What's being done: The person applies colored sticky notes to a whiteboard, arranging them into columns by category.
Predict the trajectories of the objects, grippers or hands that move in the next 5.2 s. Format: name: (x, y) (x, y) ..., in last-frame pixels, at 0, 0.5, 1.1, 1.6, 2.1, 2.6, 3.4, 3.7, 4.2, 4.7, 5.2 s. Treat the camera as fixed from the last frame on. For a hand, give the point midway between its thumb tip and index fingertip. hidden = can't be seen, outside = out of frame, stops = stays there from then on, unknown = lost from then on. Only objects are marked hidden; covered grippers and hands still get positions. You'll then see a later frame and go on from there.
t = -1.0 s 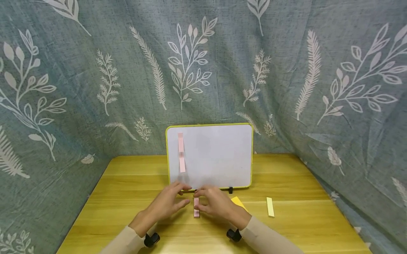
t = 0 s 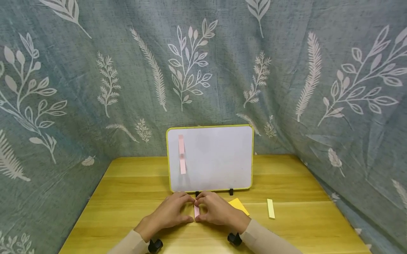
pink sticky note strip: hidden (197, 208) (196, 207) (197, 203) (198, 199) (199, 198) (201, 193) (202, 192) (204, 183) (202, 179) (199, 175)
right hand: (200, 209) (200, 208) (201, 204) (201, 199) (203, 192) (204, 190) (207, 183) (208, 182) (210, 176) (209, 175) (206, 176)

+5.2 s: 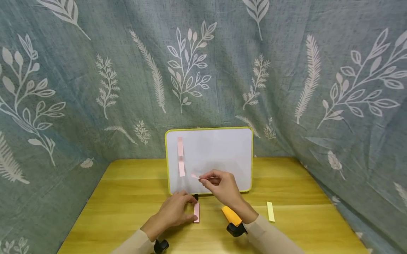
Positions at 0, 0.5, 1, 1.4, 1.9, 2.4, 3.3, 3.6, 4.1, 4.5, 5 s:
pink sticky note strip: (198, 177) (194, 179) (189, 183) (187, 184) (184, 183) stops
left hand: (202, 208) (200, 202) (189, 187) (180, 177) (176, 166) (177, 165) (180, 163) (181, 163) stops
right hand: (205, 178) (202, 182) (197, 185) (194, 188) (190, 188) (187, 187) stops

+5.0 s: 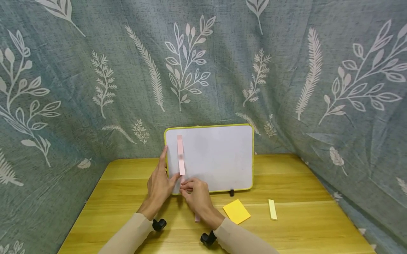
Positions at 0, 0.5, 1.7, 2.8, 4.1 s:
left hand: (179, 159) (179, 160) (180, 165) (216, 199) (231, 213)
right hand: (186, 187) (187, 189) (206, 191) (234, 200) (235, 212)

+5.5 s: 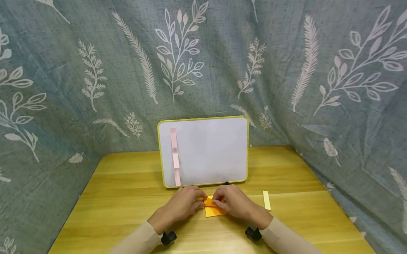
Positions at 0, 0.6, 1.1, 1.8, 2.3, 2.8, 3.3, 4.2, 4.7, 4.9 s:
orange square sticky note: (213, 203) (213, 202) (213, 202) (212, 202) (212, 202) (213, 199) (216, 197) (218, 194) (218, 191) (219, 189)
right hand: (217, 200) (218, 200) (217, 198) (216, 199) (214, 197) (214, 193) (219, 187) (222, 182) (223, 179) (224, 177)

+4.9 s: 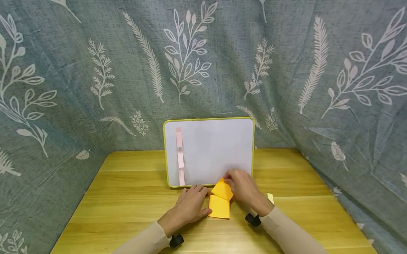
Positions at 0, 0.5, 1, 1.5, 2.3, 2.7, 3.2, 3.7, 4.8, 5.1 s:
orange square sticky note: (223, 190) (226, 184) (228, 172) (222, 163) (216, 147) (218, 143) (215, 139) (209, 135) (204, 134) (204, 134)
left hand: (216, 200) (216, 200) (217, 201) (217, 200) (213, 177) (207, 163) (196, 139) (197, 126) (200, 124) (201, 123)
right hand: (229, 178) (232, 173) (234, 166) (230, 161) (224, 150) (222, 148) (218, 145) (211, 141) (205, 140) (205, 141)

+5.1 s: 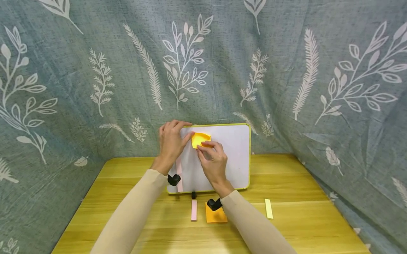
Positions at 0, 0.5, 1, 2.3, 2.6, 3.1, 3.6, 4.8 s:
left hand: (198, 128) (198, 128) (197, 129) (197, 139) (201, 158) (206, 187) (213, 203) (214, 214)
right hand: (202, 147) (198, 145) (197, 147) (221, 173) (218, 190) (217, 210) stops

